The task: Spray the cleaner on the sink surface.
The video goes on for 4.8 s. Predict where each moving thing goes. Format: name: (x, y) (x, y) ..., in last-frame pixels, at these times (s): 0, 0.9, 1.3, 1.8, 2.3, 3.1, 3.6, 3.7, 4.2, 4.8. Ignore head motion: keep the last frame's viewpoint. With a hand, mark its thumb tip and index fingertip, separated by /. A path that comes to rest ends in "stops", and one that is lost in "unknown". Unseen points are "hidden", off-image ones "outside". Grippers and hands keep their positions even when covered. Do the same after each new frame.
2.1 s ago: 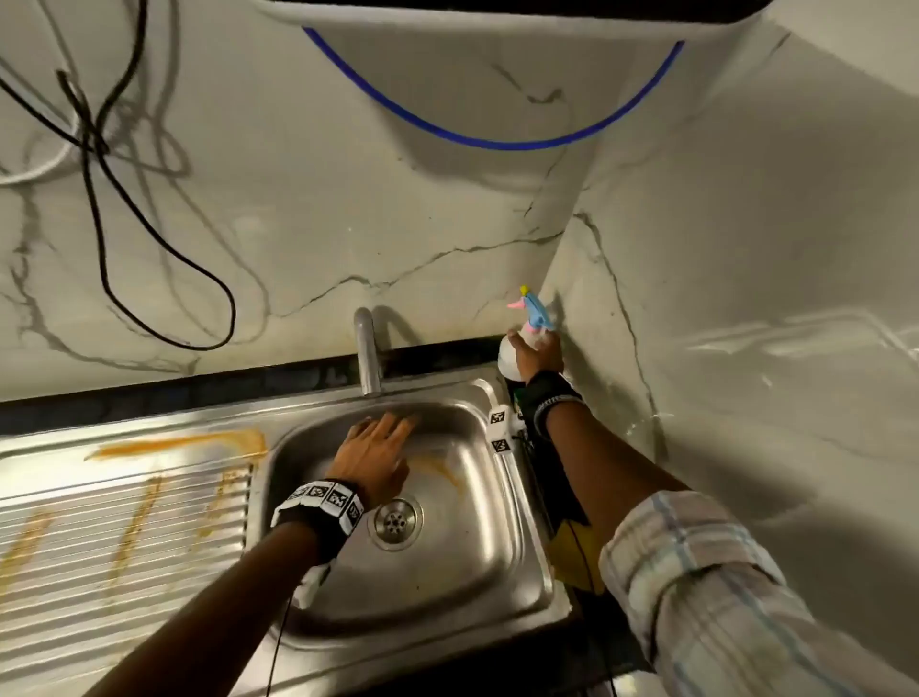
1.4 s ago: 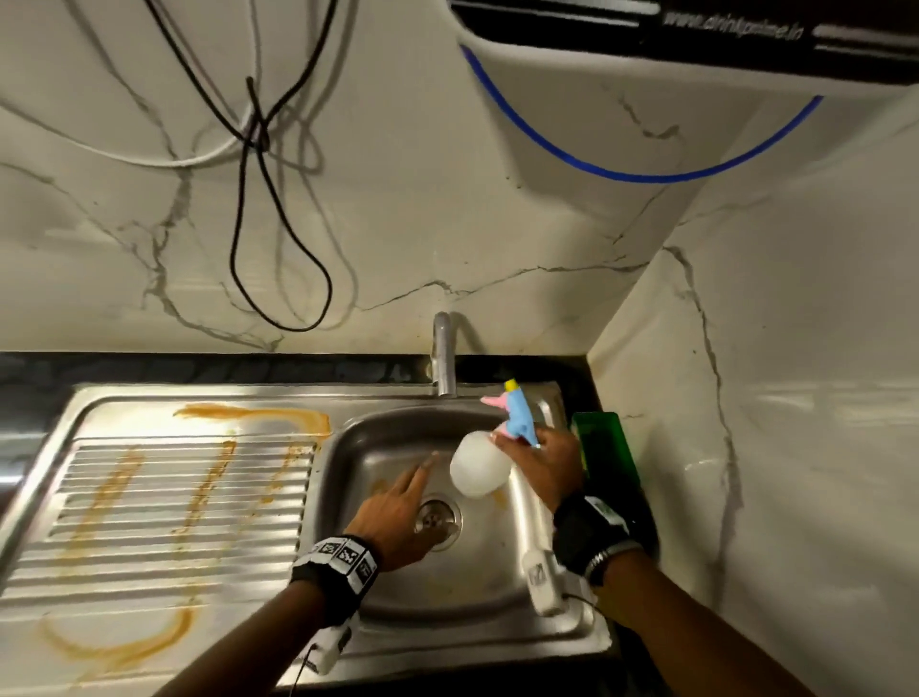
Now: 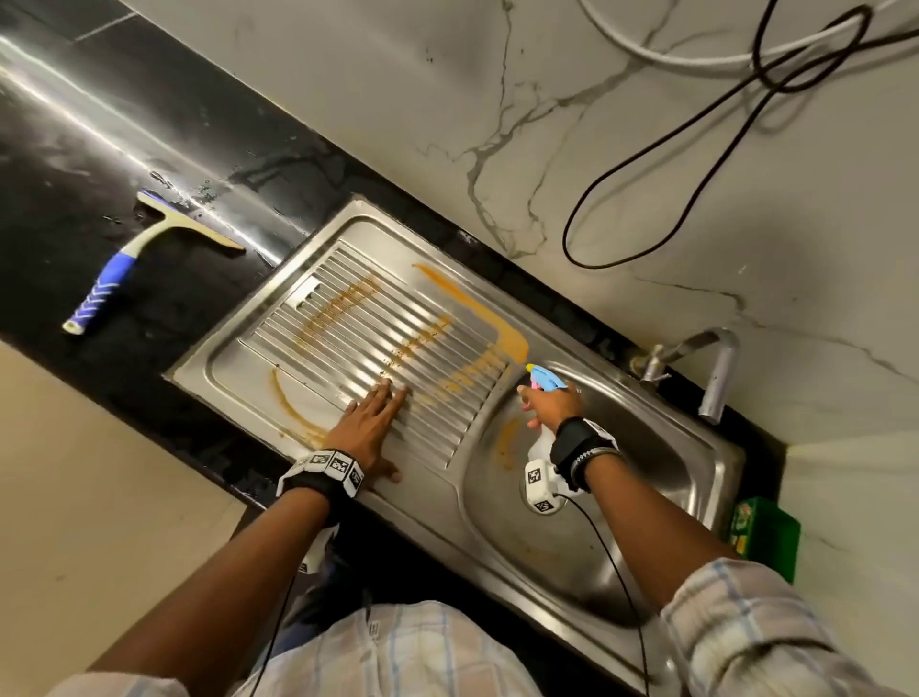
white spray bottle with blue and pink nozzle: (544, 395) (535, 335) (526, 318) (492, 287) (439, 287) (378, 299) (359, 327) (352, 339) (327, 377) (376, 446)
left hand: (402, 478)/(402, 383) (366, 455)/(333, 377) (366, 462)/(334, 377) (366, 462)/(332, 375) (365, 455)/(329, 378) (346, 456)/(275, 411) (347, 456)/(276, 413) (347, 458)/(278, 416) (345, 468)/(260, 426) (336, 485)/(261, 430)
right hand: (520, 394)/(530, 394) (517, 332)/(531, 356) (510, 324)/(531, 330) (481, 297)/(498, 301) (436, 299)/(449, 305) (374, 310)/(389, 309) (352, 343)/(367, 341) (347, 354)/(363, 350) (320, 391)/(339, 387) (374, 463)/(395, 467)

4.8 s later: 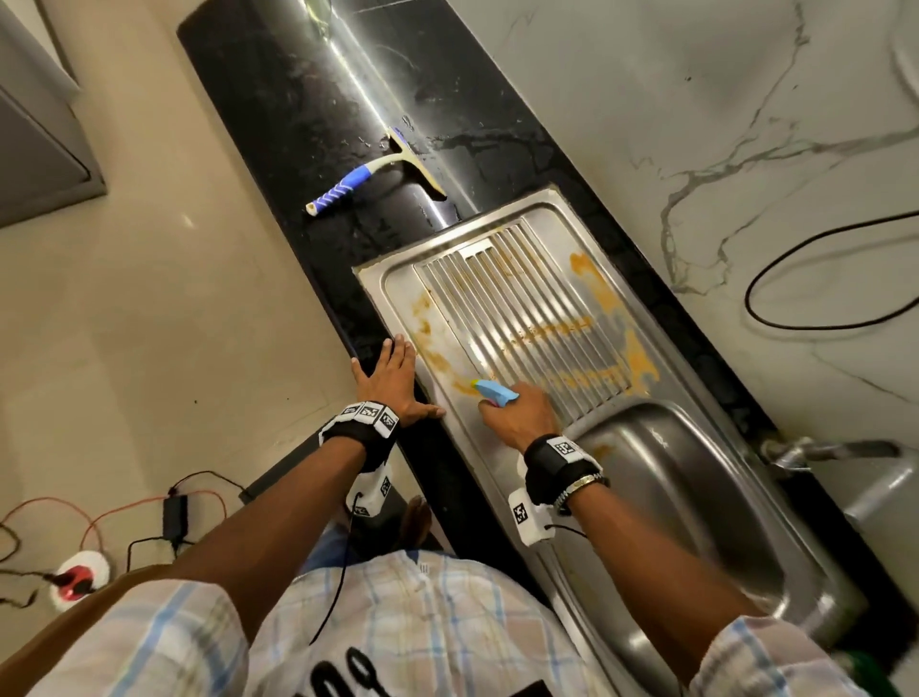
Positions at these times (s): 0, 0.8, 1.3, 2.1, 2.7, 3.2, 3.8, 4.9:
white spray bottle with blue and pink nozzle: (495, 394) (537, 416) (580, 426) (608, 400) (603, 356) (640, 419) (666, 522) (626, 504)
left hand: (448, 411)/(408, 342) (442, 408)/(451, 353) (434, 426)/(477, 359) (435, 424)/(476, 360) (435, 427)/(477, 360) (446, 395)/(457, 363) (522, 450)/(594, 409) (517, 454)/(595, 408)
right hand: (488, 407)/(504, 419) (521, 421)/(533, 446) (561, 421)/(560, 446) (581, 399)/(580, 410) (584, 356)/(580, 374) (616, 406)/(610, 427) (646, 521)/(635, 529) (618, 508)/(617, 508)

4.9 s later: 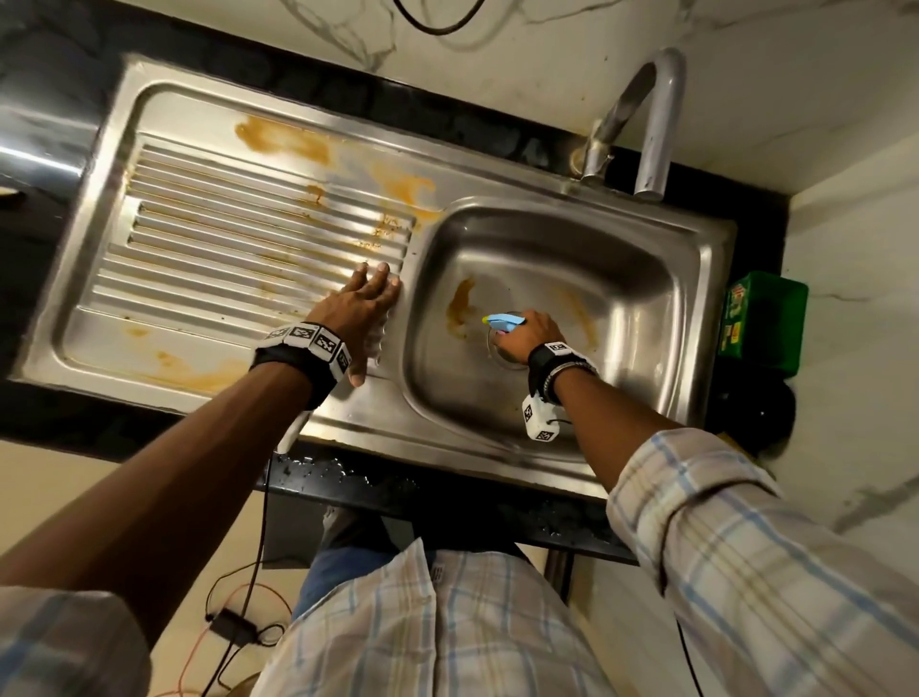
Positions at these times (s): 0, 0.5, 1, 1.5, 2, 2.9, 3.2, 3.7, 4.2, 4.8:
white spray bottle with blue and pink nozzle: (505, 322) (504, 301) (524, 291) (594, 329) (597, 342) (575, 317) (550, 327) (610, 335) (534, 331) (553, 315)
left hand: (358, 390)/(393, 276) (358, 388)/(393, 277) (360, 387)/(395, 276) (358, 388)/(398, 278) (359, 390)/(399, 280) (357, 389)/(399, 280) (357, 391)/(398, 279) (357, 389)/(397, 277) (357, 385)/(396, 272) (510, 423)/(536, 313)
right hand: (500, 333)/(503, 330) (497, 313)/(508, 315) (509, 304)/(519, 303) (573, 332)/(571, 344) (577, 345)/(562, 348) (561, 329)/(554, 333) (550, 348)/(559, 330) (553, 381)/(556, 367) (520, 347)/(546, 347) (563, 236)/(546, 230)

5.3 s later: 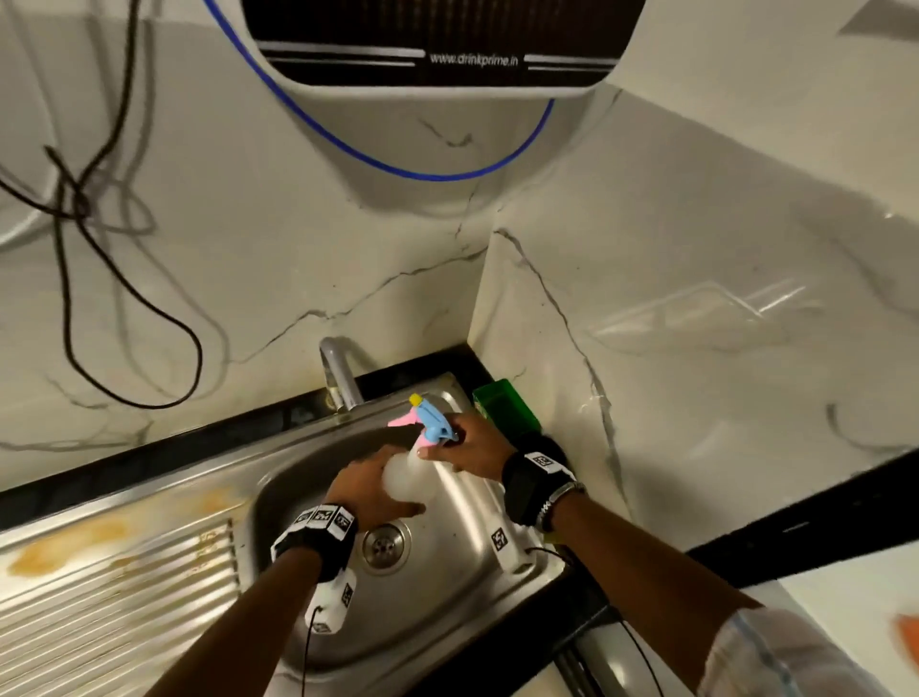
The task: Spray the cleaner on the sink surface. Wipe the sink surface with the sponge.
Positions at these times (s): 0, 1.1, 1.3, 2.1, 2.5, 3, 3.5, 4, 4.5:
white spray bottle with blue and pink nozzle: (419, 453) (472, 348) stops
green scrub sponge: hidden hidden hidden hidden (449, 377) (436, 379) (435, 378) (382, 398) (381, 403)
left hand: (427, 509)/(409, 454) (473, 443)/(469, 405) (484, 448)/(482, 402) (472, 456)/(495, 407) (411, 460)/(425, 408) (269, 544)/(257, 466) (252, 557)/(254, 468) stops
right hand: (420, 453)/(427, 439) (500, 332)/(503, 321) (511, 399)/(509, 397) (504, 424)/(507, 425) (449, 382)/(453, 385) (424, 413)/(427, 385) (436, 408)/(433, 384) (380, 451)/(380, 404) (340, 458)/(375, 411)

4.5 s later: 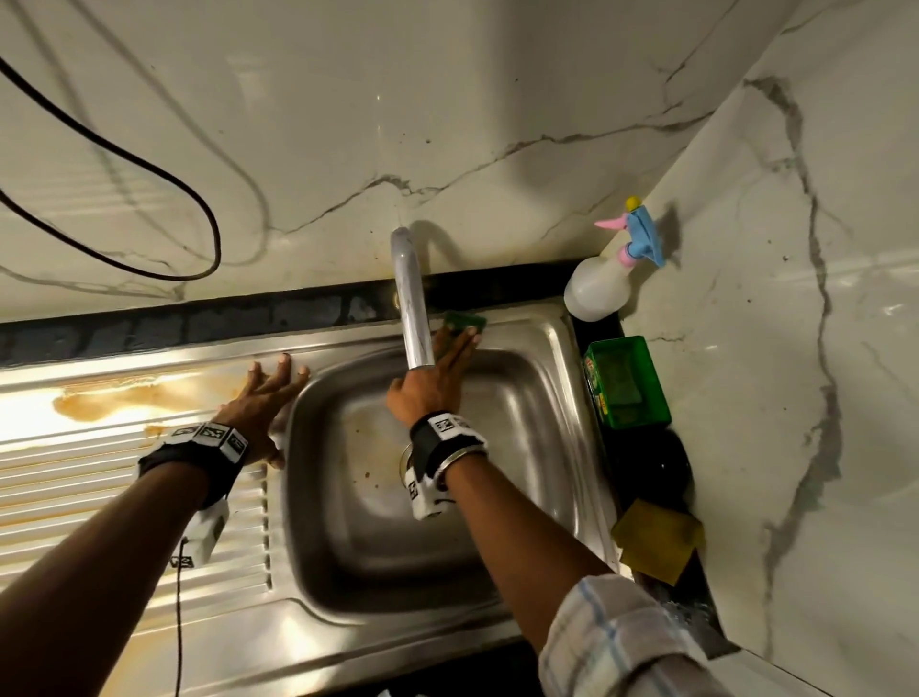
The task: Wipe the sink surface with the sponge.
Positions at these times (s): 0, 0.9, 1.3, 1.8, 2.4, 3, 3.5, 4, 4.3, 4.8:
green scrub sponge: (462, 323) (358, 326) (259, 341) (6, 373) outside (253, 366) outside (258, 373) (39, 385) outside
left hand: (280, 472)/(296, 364) (255, 475)/(248, 385) (46, 533)/outside outside outside outside outside outside outside outside
right hand: (398, 380)/(453, 331) (307, 392)/(360, 333) (199, 404)/(260, 345) outside/(6, 375) outside (249, 398)/(261, 380) outside (256, 403)/(261, 391) (65, 412)/(42, 385) outside

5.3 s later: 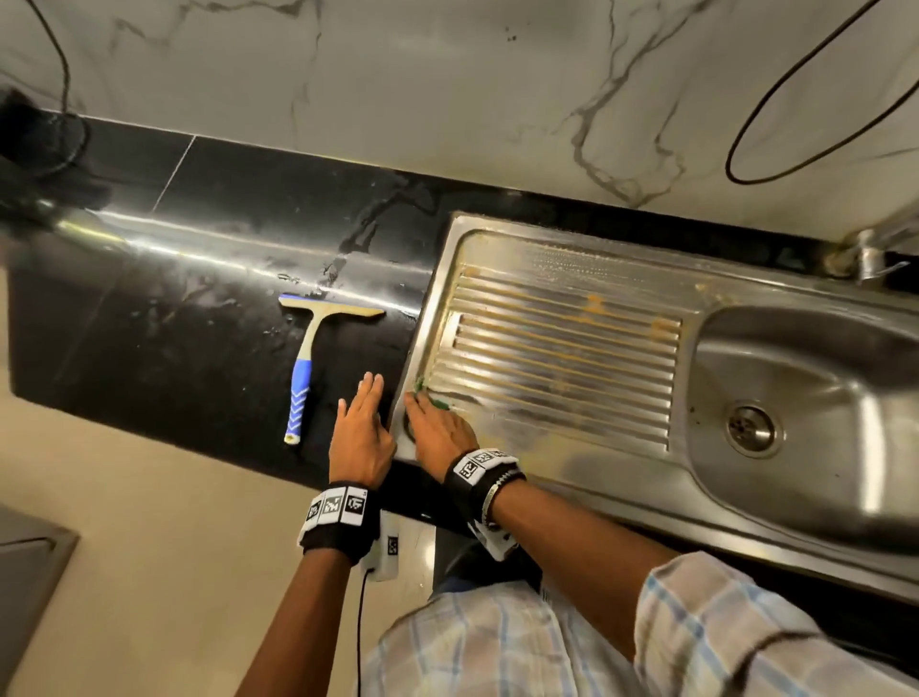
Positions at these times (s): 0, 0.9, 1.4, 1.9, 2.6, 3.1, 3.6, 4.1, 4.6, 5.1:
green scrub sponge: (427, 398) (447, 257) (408, 372) (525, 477) (516, 426) (576, 450) (444, 381) (639, 449) (433, 354) (664, 421)
left hand: (375, 427)/(377, 378) (409, 471)/(395, 439) (365, 435)/(361, 409) (425, 444)/(434, 409) (422, 460)/(422, 411) (422, 456)/(425, 403) (416, 435)/(408, 391) (424, 433)/(417, 398) (424, 431)/(411, 394) (450, 409)/(435, 372)
right hand: (421, 434)/(409, 390) (448, 268)/(449, 270) (406, 405)/(407, 385) (546, 500)/(520, 484) (543, 445)/(516, 430) (607, 468)/(569, 438) (472, 395)/(453, 393) (679, 475)/(631, 446) (453, 368)/(437, 366) (692, 438)/(669, 431)

